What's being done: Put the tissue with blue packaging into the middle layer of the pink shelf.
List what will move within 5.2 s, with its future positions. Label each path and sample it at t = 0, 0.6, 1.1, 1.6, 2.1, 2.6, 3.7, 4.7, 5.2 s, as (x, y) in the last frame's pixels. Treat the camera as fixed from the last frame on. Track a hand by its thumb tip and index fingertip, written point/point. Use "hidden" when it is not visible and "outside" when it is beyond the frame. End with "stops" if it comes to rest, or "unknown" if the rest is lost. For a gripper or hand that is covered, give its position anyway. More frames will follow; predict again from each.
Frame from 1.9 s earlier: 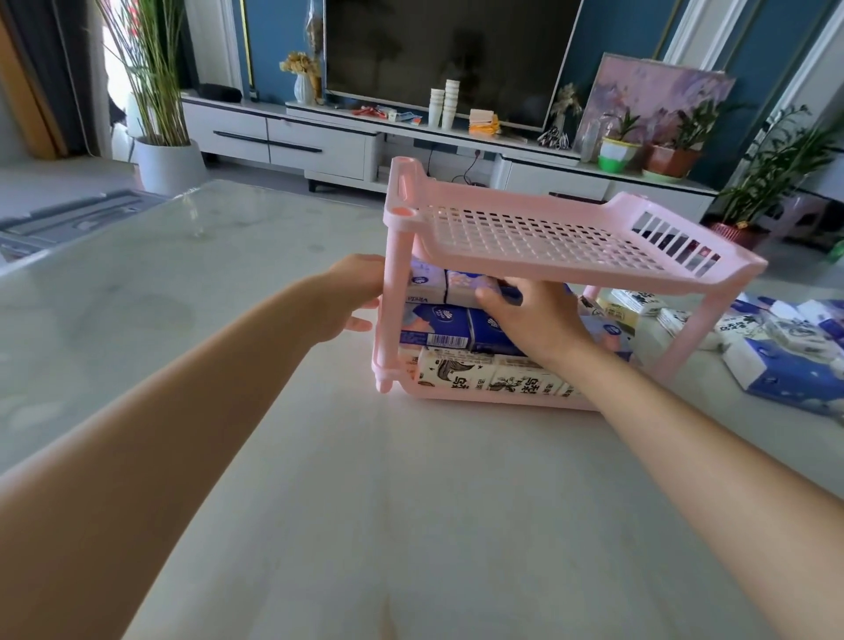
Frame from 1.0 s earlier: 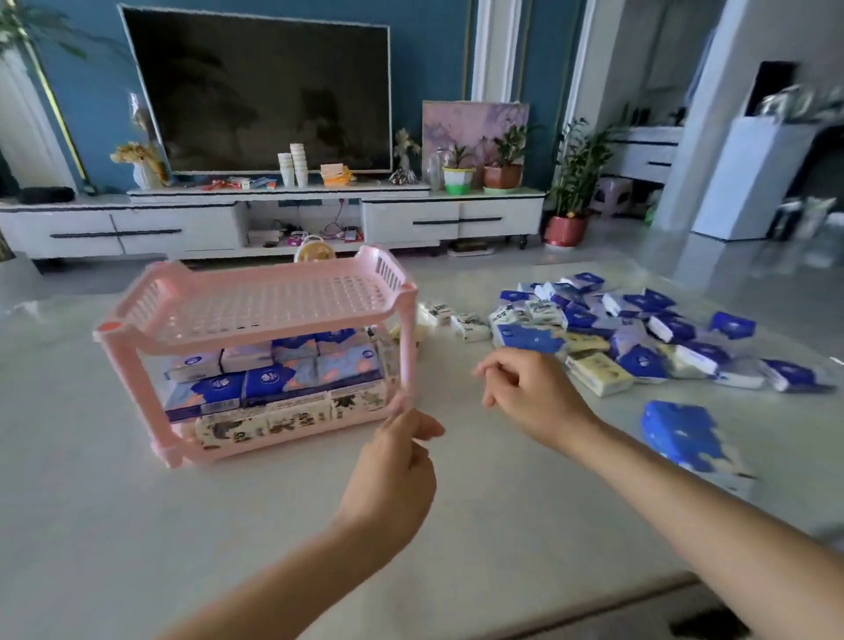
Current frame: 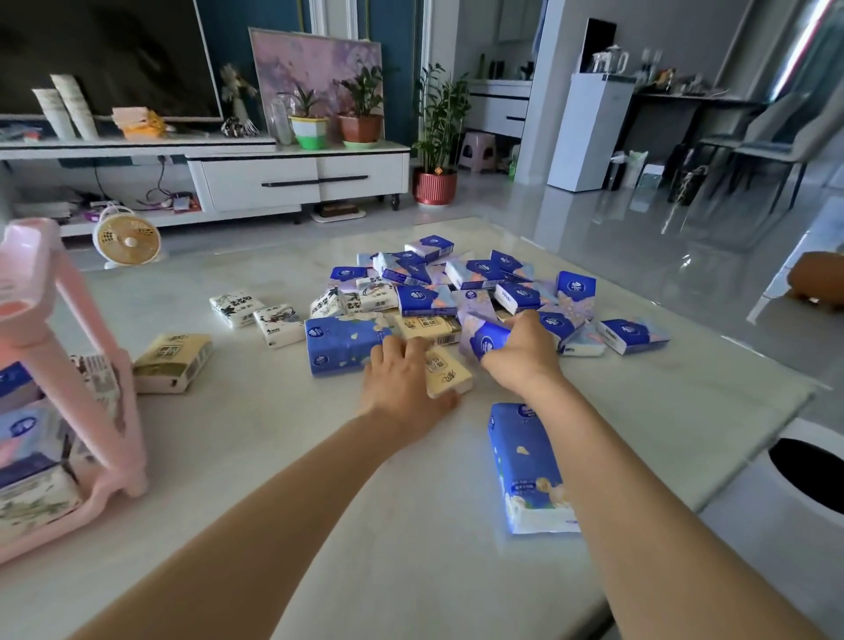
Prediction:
yellow tissue pack: (444, 372) (149, 569) outside outside outside outside outside outside outside
blue and purple tissue pack: (484, 337) (252, 446) outside outside outside outside outside stops
left hand: (462, 386)/(424, 331) (253, 578)/(206, 433) outside outside outside outside outside outside outside
right hand: (483, 350)/(506, 326) (278, 419)/(281, 400) outside outside outside outside outside outside outside

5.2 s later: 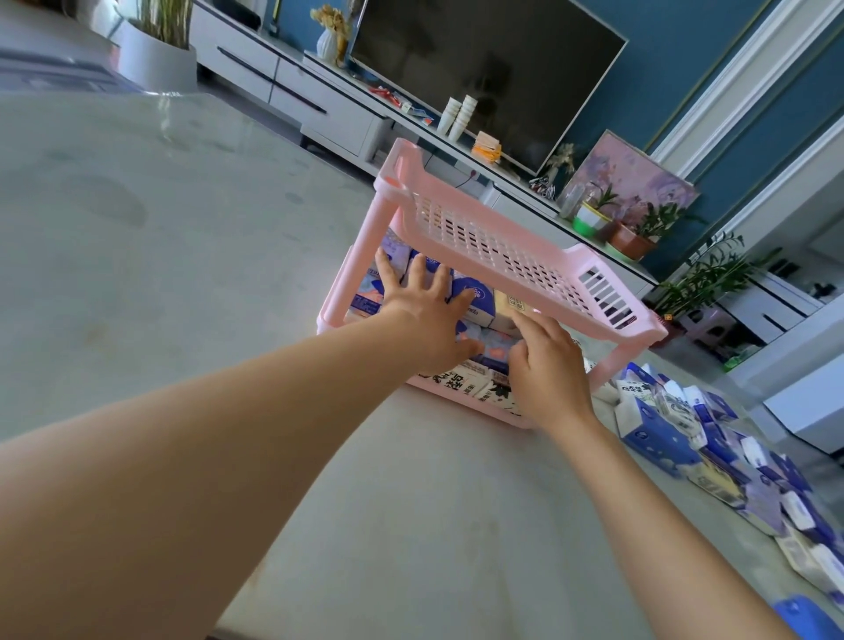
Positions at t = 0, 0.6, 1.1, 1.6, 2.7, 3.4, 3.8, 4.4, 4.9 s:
blue tissue pack: hidden hidden (839, 572) (839, 572) outside (817, 486) (583, 370) (495, 312) (535, 308)
blue tissue pack: hidden hidden (812, 519) (812, 519) (828, 541) (591, 453) (391, 363) (372, 346) (399, 355)
left hand: (484, 334)/(475, 276) (491, 349)/(487, 291) (636, 500)/(618, 497) (769, 532)/(777, 503) (836, 550)/(836, 501) (613, 485)/(600, 443) (416, 391)/(398, 327) (393, 367)/(377, 307) (413, 381)/(408, 308)
right hand: (525, 337)/(508, 304) (518, 365)/(506, 331) (767, 465)/(738, 459) outside (841, 602)/outside (716, 470)/(697, 448) (477, 357)/(514, 335) (419, 319)/(499, 326) (462, 335)/(464, 327)

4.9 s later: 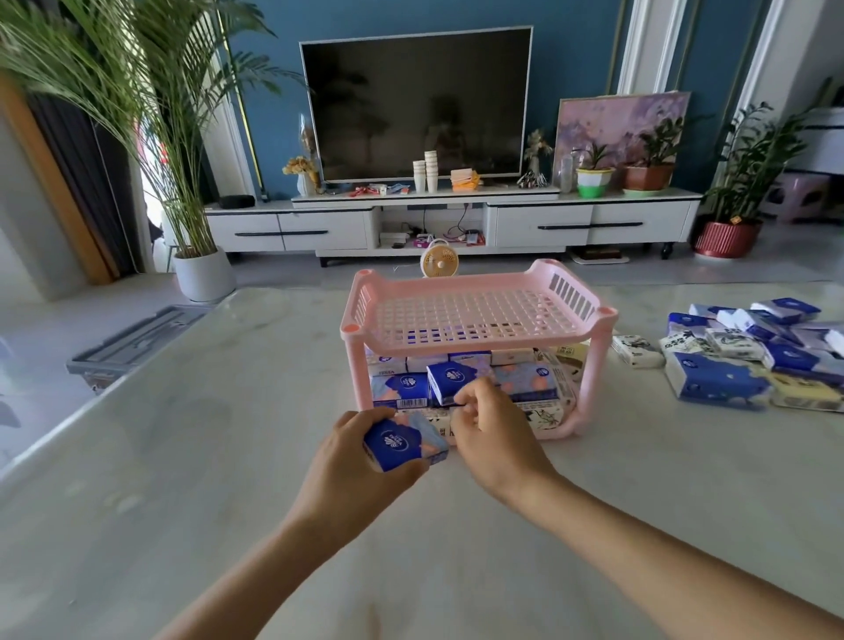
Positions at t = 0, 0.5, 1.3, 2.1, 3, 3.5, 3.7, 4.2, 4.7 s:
blue tissue pack: (405, 441) (417, 393) (400, 378) stops
left hand: (425, 454)/(399, 403) (311, 377)/(340, 379) (342, 360)/(388, 373) (337, 356)/(387, 370) (333, 330)/(396, 351) (340, 327)/(403, 347) (340, 332)/(403, 350) (555, 460)/(564, 426) outside
right hand: (450, 400)/(451, 391) (441, 381)/(449, 385) (427, 391)/(424, 366) (428, 467)/(419, 423) (430, 417)/(454, 357) (429, 414)/(455, 354) (432, 411)/(453, 352) (647, 440)/(625, 408) outside

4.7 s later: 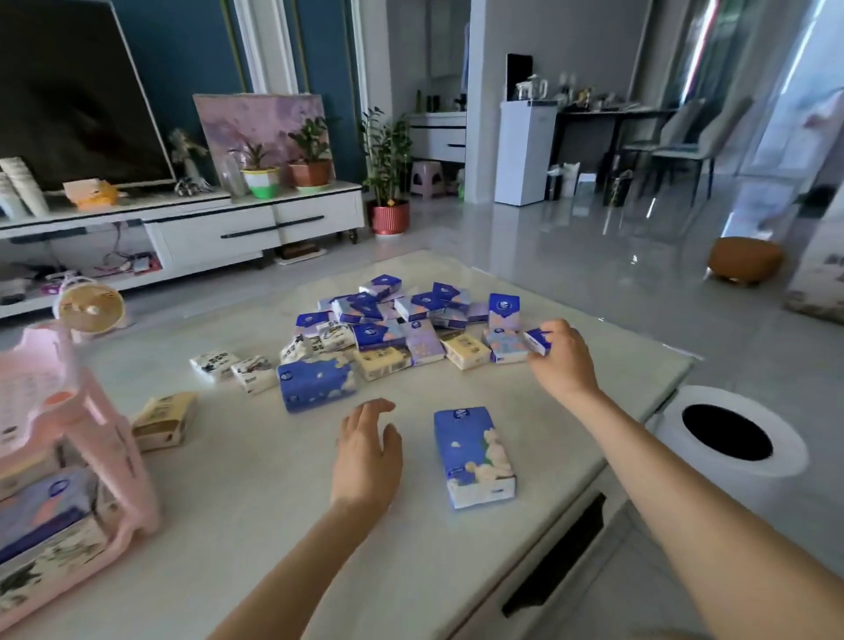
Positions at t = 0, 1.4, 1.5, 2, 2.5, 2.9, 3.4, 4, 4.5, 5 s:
blue tissue pack: (538, 340) (546, 336) (554, 329) (405, 339) outside outside outside outside stops
blue and purple tissue pack: (504, 311) (519, 295) (522, 285) (250, 508) outside outside outside outside outside outside
left hand: (389, 418)/(393, 395) (522, 309)/(509, 281) (526, 298)/(507, 270) (285, 534)/(269, 484) outside outside outside outside outside outside
right hand: (533, 353)/(540, 333) (531, 336)/(555, 318) (540, 328)/(567, 314) (394, 360)/(422, 333) outside outside outside outside outside outside

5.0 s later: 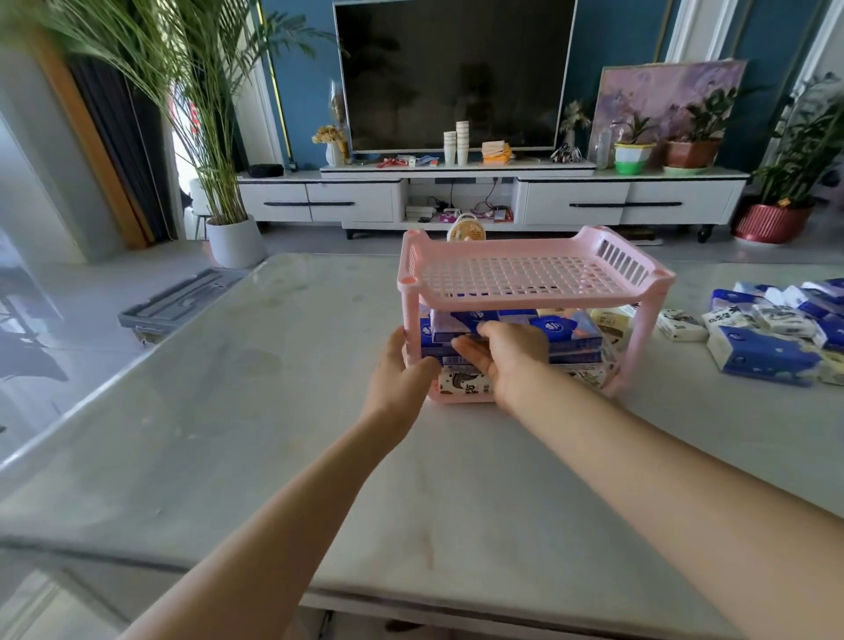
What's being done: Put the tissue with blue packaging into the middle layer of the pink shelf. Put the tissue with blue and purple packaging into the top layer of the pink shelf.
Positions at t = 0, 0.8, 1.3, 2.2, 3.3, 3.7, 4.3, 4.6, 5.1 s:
blue and purple tissue pack: (464, 323) (454, 323) (453, 322) (454, 256) (448, 266) stops
blue tissue pack: outside outside outside outside outside outside outside outside (501, 183)
purple tissue pack: outside outside outside outside outside outside outside outside (593, 181)
left hand: (441, 359)/(433, 328) (423, 340)/(430, 337) (420, 346)/(431, 333) (402, 268)/(405, 253) (782, 379)/(807, 357) (837, 330)/outside outside outside (527, 167)/(500, 179)
right hand: (476, 328)/(483, 320) (478, 344)/(477, 326) (454, 337)/(454, 293) (449, 257)/(473, 254) outside outside outside outside (562, 190)/(581, 181)

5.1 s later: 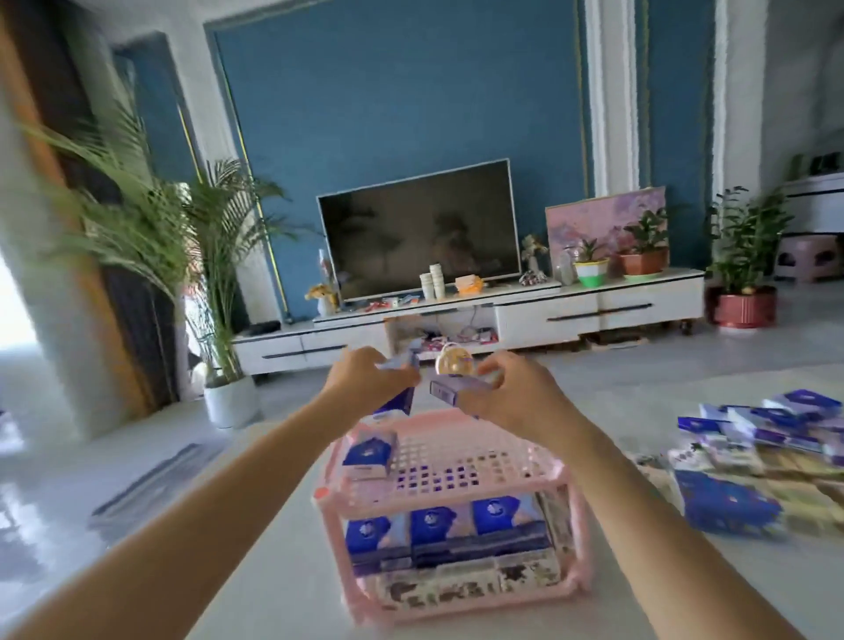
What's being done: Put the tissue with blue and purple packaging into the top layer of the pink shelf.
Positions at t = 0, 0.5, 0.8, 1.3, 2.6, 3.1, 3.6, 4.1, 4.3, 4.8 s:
blue tissue pack: (398, 383) (404, 446) (414, 447) (411, 441) (463, 459) hidden hidden hidden hidden hidden
purple tissue pack: (460, 391) (435, 434) (442, 434) (441, 434) (507, 448) hidden hidden hidden hidden hidden
blue tissue pack: outside outside outside outside outside outside outside outside (784, 347) (522, 399)
blue tissue pack: (765, 426) (765, 426) (765, 426) (765, 426) (765, 426) (765, 426) (831, 450) (830, 414) (691, 354) (474, 388)
left hand: (420, 365)/(400, 377) (391, 437)/(395, 424) (411, 455)/(403, 423) (408, 463)/(405, 416) (624, 559)/(613, 490) outside outside/(841, 419) outside/(833, 374) (742, 359)/(706, 338) (489, 387)/(468, 401)
right hand: (446, 391)/(471, 372) (437, 448)/(435, 418) (442, 453)/(438, 426) (429, 450)/(441, 410) (608, 412)/(600, 420) outside outside outside (794, 322)/(784, 312) (521, 387)/(527, 374)

